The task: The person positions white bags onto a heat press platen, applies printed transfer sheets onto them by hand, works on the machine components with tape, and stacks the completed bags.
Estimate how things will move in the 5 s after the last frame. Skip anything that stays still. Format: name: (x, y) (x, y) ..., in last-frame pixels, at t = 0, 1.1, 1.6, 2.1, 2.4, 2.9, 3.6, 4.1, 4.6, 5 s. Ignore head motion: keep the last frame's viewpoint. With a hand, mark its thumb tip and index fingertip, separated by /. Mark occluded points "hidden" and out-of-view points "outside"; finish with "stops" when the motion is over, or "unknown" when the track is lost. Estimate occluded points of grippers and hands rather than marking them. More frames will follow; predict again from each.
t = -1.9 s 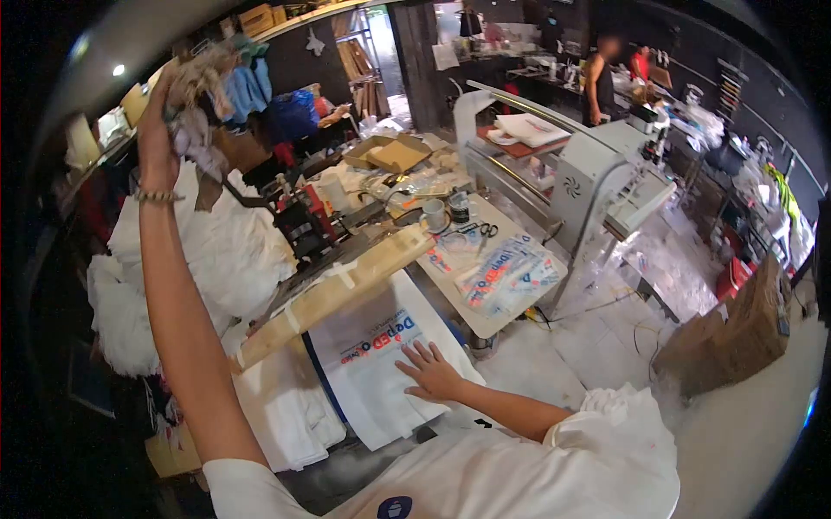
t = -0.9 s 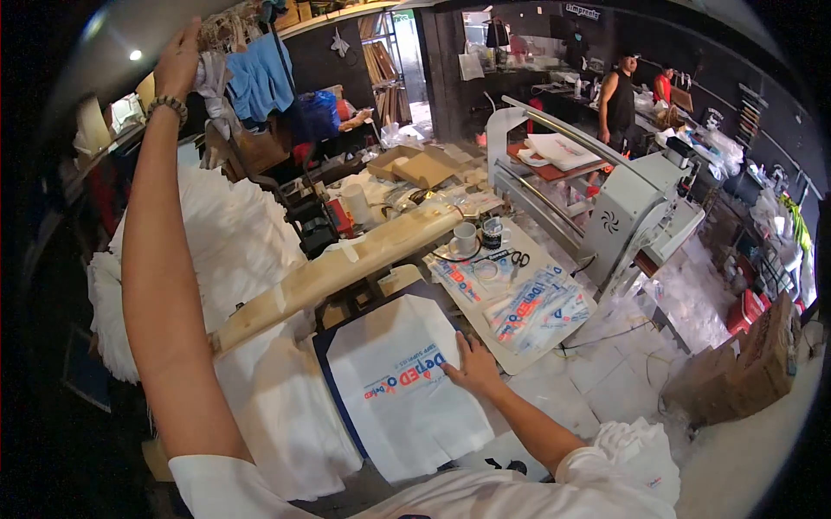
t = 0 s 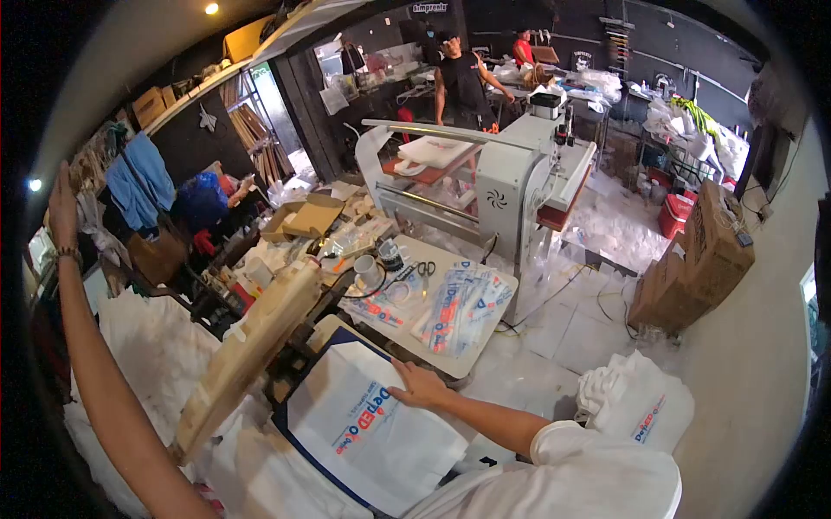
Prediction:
left hand: (66, 163)/(62, 161) (398, 391)/(371, 377) (414, 384)/(382, 372) (447, 381)/(425, 363) (478, 388)/(462, 382) (473, 390)/(458, 387) (479, 389)/(462, 385) (406, 396)/(378, 388) (362, 428)/(329, 431) (360, 428)/(327, 430)
right hand: (390, 387)/(396, 354) (417, 396)/(423, 371) (450, 399)/(453, 393) (738, 459)/(694, 496) (738, 475)/(720, 505) (758, 444)/(719, 472) (773, 438)/(739, 451) unknown

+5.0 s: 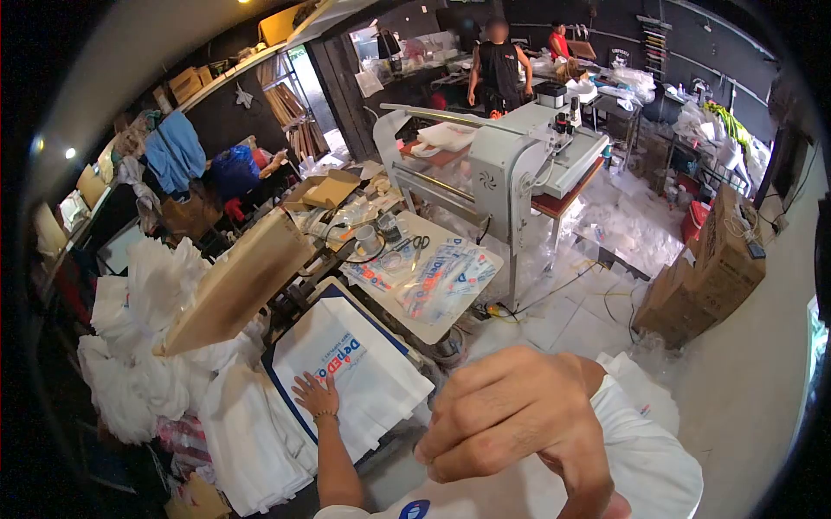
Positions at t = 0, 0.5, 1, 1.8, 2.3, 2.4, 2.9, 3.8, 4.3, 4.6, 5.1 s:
left hand: (329, 373)/(303, 371) (317, 391)/(298, 392) (312, 401)/(298, 399) (316, 403)/(298, 400) (319, 404)/(300, 402) (320, 404)/(300, 401) (315, 398)/(297, 397) (349, 365)/(331, 348) (314, 383)/(291, 374) (325, 375)/(301, 367) (349, 362)/(327, 347)
right hand: outside (637, 493)/outside (713, 472)/outside (741, 426)/(666, 481) (750, 413)/(739, 403) (758, 420)/(749, 412) (611, 306)/(608, 309) (361, 362)/(357, 340) (362, 363)/(357, 340) (363, 364)/(358, 342) (347, 357)/(342, 338)

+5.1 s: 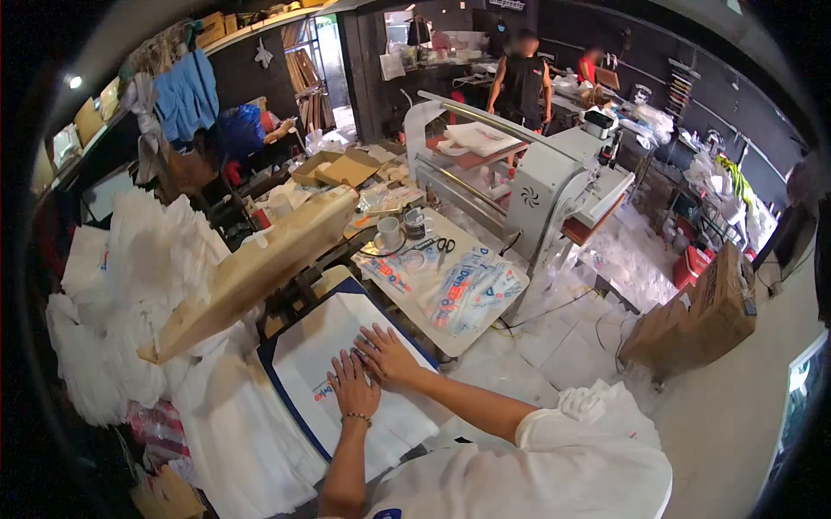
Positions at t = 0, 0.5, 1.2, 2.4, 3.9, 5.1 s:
white tote bag: (357, 381) (357, 381) (357, 381) (357, 381) (361, 379) (621, 419)
clear logo transfer sheet: (345, 372) (345, 372) (347, 371) (359, 366) (402, 411) (497, 422)
left hand: (371, 370)/(346, 351) (313, 395)/(297, 385) (310, 387)/(303, 385) (356, 392)/(356, 393) (434, 426)/(433, 426) (494, 431)/(496, 425)
right hand: (370, 365)/(365, 343) (380, 371)/(373, 348) (447, 389)/(456, 365) (446, 389)/(440, 371) (422, 343)/(415, 343) (628, 442)/(639, 448)

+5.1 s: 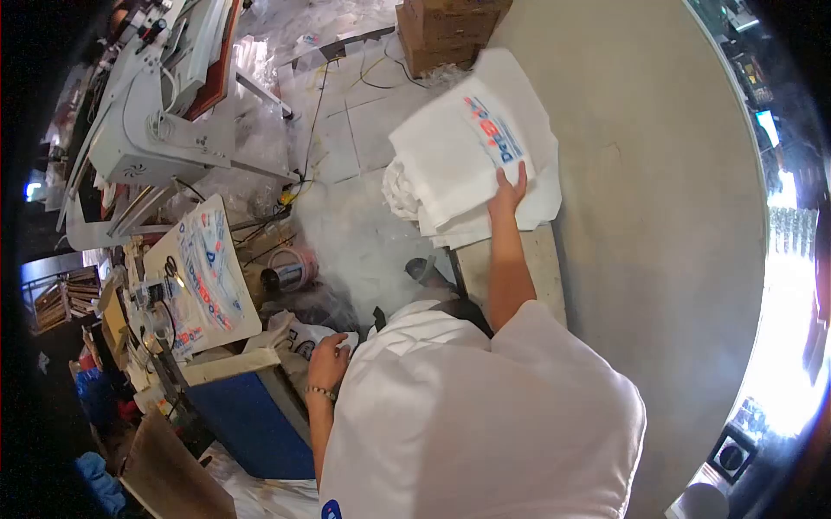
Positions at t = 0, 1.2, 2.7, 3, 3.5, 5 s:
white tote bag: (461, 149) (473, 171) hidden hidden (314, 379) (314, 379)
white tote bag: (266, 498) (266, 498) outside outside (283, 514) (264, 432)
left hand: (346, 345)/(344, 334) (356, 423)/(354, 421) outside outside outside outside/(214, 511)
right hand: (494, 168)/(517, 158) (438, 126)/(446, 127) (228, 336)/(214, 335) (253, 427)/(236, 412) (284, 433)/(293, 429) (305, 411)/(310, 410)

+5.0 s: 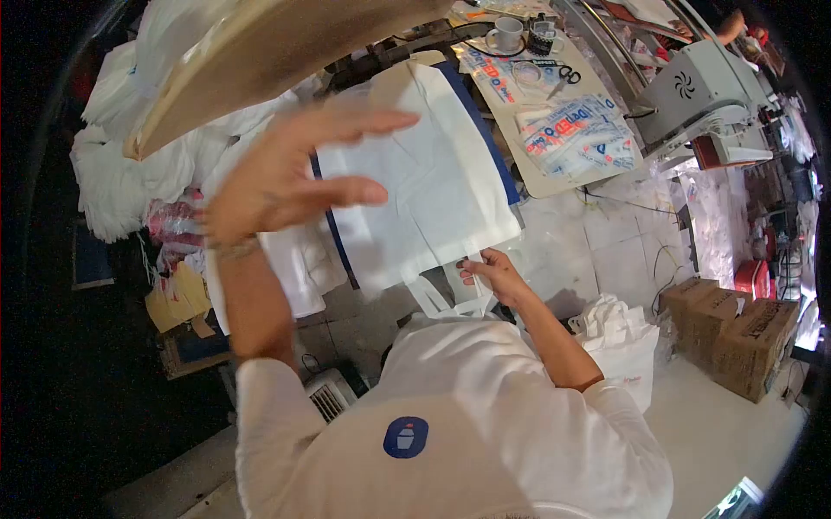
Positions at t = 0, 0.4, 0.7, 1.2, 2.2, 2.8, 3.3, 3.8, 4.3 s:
heat press upper platen with lever handle: (279, 52) (299, 26) (401, 147) (437, 179) (388, 199) (357, 222) (347, 137) (344, 80) (344, 43)
white tote bag: (415, 182) (412, 178) (426, 211) hidden hidden hidden (405, 171) stops
right hand: (468, 256)/(462, 257) (469, 243)/(465, 257) (466, 248)/(466, 258) (468, 265)/(466, 258) (459, 312)/(477, 299) (368, 349)/(423, 305) unknown

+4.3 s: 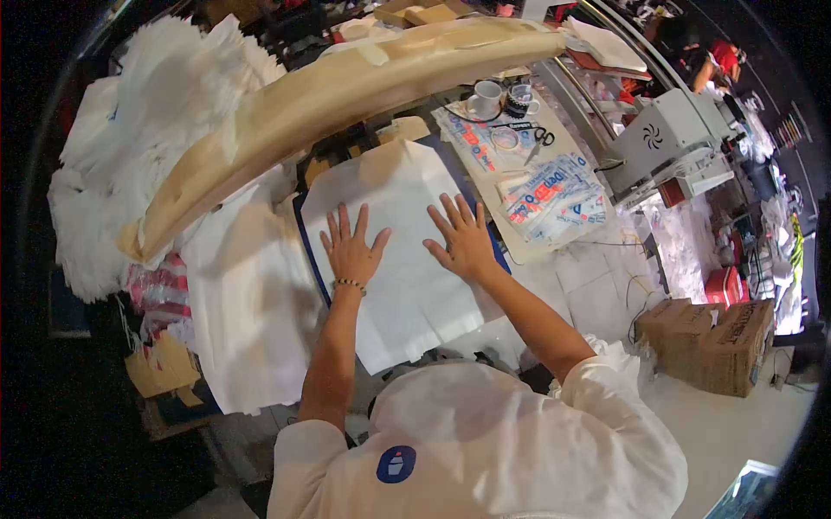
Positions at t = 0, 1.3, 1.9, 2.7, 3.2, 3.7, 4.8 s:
clear logo transfer sheet: (540, 195) (540, 195) (540, 195) (540, 195) (540, 195) (540, 195) (581, 185)
black power plug with cord: hidden hidden (434, 66) (474, 63) (476, 67) (500, 53) hidden
left hand: (385, 230)/(364, 204) (491, 97)/(483, 96) (443, 59)/(432, 61) (476, 58)/(472, 55) (476, 61)/(473, 60) (501, 54)/(491, 52) (574, 174)/(572, 170)
right hand: (429, 242)/(436, 206) (610, 294)/(609, 290) (626, 292)/(622, 301) (619, 274)/(617, 281) (614, 276)/(610, 285) (612, 279)/(608, 284) (602, 328)/(598, 326)

